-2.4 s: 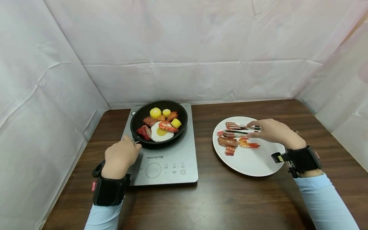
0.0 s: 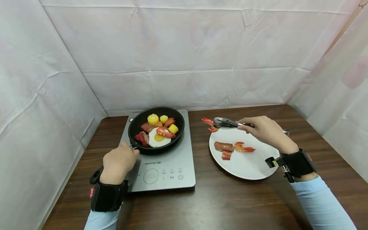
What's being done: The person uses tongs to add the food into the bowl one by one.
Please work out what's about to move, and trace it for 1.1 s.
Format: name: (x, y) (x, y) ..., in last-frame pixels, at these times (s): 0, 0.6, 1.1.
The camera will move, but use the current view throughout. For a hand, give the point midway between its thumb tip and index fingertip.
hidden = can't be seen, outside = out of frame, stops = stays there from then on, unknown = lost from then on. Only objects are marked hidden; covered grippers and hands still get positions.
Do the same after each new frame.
metal tongs: (236, 124) (218, 119) (192, 125)
red and pink shrimp: (210, 124) (192, 119) (165, 126)
right hand: (239, 126) (222, 122) (195, 126)

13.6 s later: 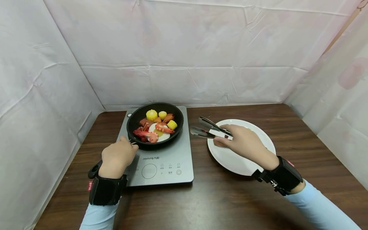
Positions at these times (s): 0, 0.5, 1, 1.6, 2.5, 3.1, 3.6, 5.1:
metal tongs: (214, 131) (243, 140) (256, 144) (257, 144) (260, 143) (257, 141) (244, 135) (181, 121)
orange shrimp: (241, 143) (241, 143) (241, 143) (241, 144) (242, 147) (238, 143) (224, 138) (162, 127)
right hand: (215, 136) (245, 142) (259, 147) (262, 146) (265, 147) (262, 144) (248, 139) (183, 124)

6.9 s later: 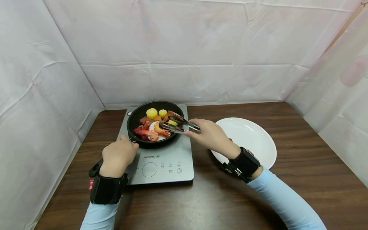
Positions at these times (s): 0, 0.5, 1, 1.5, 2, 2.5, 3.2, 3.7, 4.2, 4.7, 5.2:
metal tongs: (183, 127) (189, 127) (210, 131) (233, 137) (242, 142) (244, 143) (244, 144) (243, 142) (243, 141) (232, 130) (211, 118)
brown sausage: hidden hidden hidden (223, 141) (223, 141) (222, 139) (221, 139) (220, 137) (220, 135) (210, 124) (189, 113)
right hand: (185, 128) (192, 131) (212, 138) (236, 139) (245, 145) (246, 146) (246, 146) (245, 145) (244, 144) (235, 132) (214, 120)

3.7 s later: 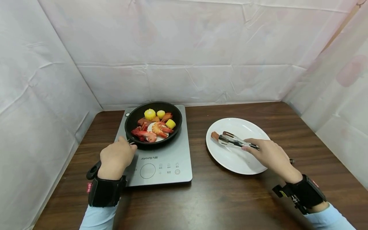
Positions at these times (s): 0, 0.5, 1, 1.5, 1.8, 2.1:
metal tongs: (241, 142) (241, 141) (230, 130) (210, 118) (197, 114) (184, 114)
brown sausage: (219, 137) (218, 135) (208, 124) (187, 114) (176, 112) (164, 112)
right hand: (243, 145) (243, 144) (233, 133) (212, 121) (199, 116) (186, 115)

